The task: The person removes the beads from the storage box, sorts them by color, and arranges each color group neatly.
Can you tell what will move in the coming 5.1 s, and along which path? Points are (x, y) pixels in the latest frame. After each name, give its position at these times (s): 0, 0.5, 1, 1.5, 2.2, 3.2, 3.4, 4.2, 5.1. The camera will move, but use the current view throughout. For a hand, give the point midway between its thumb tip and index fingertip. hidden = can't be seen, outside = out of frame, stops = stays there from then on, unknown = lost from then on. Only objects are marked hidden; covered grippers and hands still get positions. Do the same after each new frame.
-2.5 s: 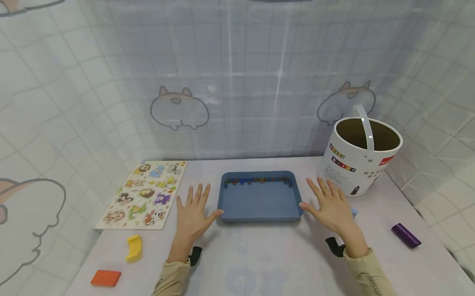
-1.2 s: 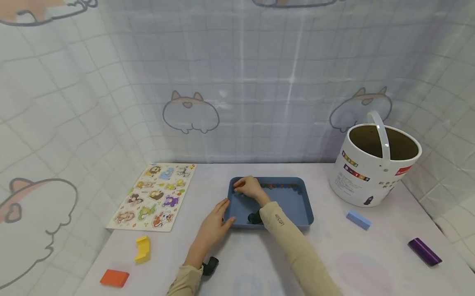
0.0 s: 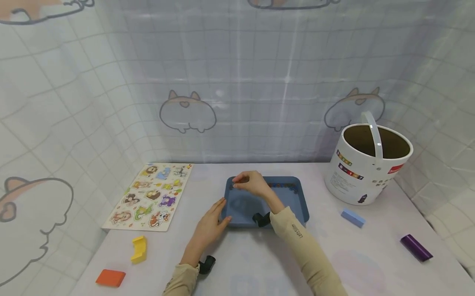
blue bead: (233, 184) (225, 220) (222, 247) stops
right hand: (227, 186) (219, 222) (215, 249) (216, 250) (230, 217) (230, 182) (227, 186) (222, 191) (219, 195)

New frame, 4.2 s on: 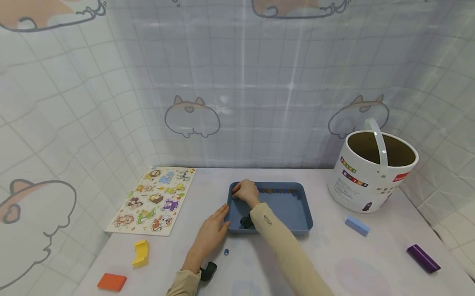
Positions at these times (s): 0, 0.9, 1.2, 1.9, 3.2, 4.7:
amber bead: hidden (229, 198) (225, 218) (220, 266) (224, 269) (224, 269)
right hand: (225, 195) (222, 199) (219, 218) (214, 270) (229, 182) (226, 187)

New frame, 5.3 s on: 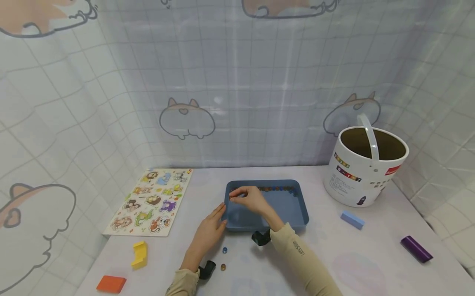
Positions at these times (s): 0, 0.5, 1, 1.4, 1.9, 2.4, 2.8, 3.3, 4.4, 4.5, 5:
brown bead: (230, 198) (230, 243) (231, 266) stops
blue bead: hidden hidden hidden hidden hidden hidden hidden hidden (240, 183) (242, 182) (248, 196)
right hand: (223, 200) (223, 246) (223, 270) (221, 270) (225, 218) (230, 181) (227, 188) (223, 194) (234, 184) (235, 184) (242, 198)

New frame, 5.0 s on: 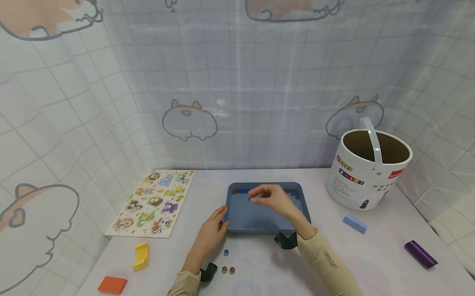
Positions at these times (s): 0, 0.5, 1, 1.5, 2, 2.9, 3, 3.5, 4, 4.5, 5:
blue bead: (250, 198) (239, 237) (232, 252) stops
right hand: (244, 200) (233, 239) (225, 253) (224, 256) (229, 237) (232, 183) (231, 183) (228, 193) (226, 195) (225, 193) (231, 185)

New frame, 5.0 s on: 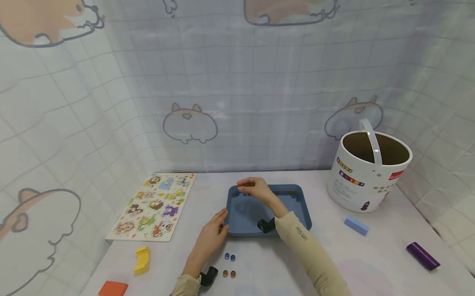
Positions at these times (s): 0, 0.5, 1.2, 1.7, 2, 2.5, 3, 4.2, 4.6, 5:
red bead: (238, 186) (241, 206) (242, 260) (241, 273) stops
reddish-brown bead: hidden hidden hidden hidden hidden hidden hidden hidden (233, 197) (237, 188)
right hand: (231, 188) (235, 207) (235, 265) (233, 277) (232, 269) (239, 209) (233, 182) (224, 198) (225, 200) (229, 189)

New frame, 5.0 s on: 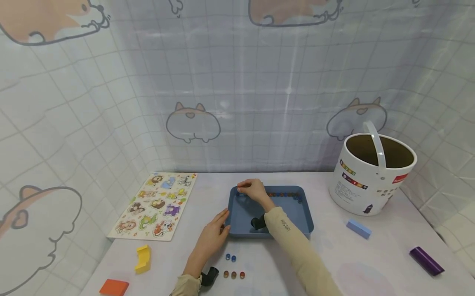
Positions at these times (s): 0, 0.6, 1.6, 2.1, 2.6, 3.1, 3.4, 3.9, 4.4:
reddish-brown bead: (238, 188) (245, 185) (250, 259) (250, 276) stops
right hand: (231, 189) (238, 186) (243, 262) (242, 281) (244, 245) (242, 189) (237, 186) (232, 187) (230, 195)

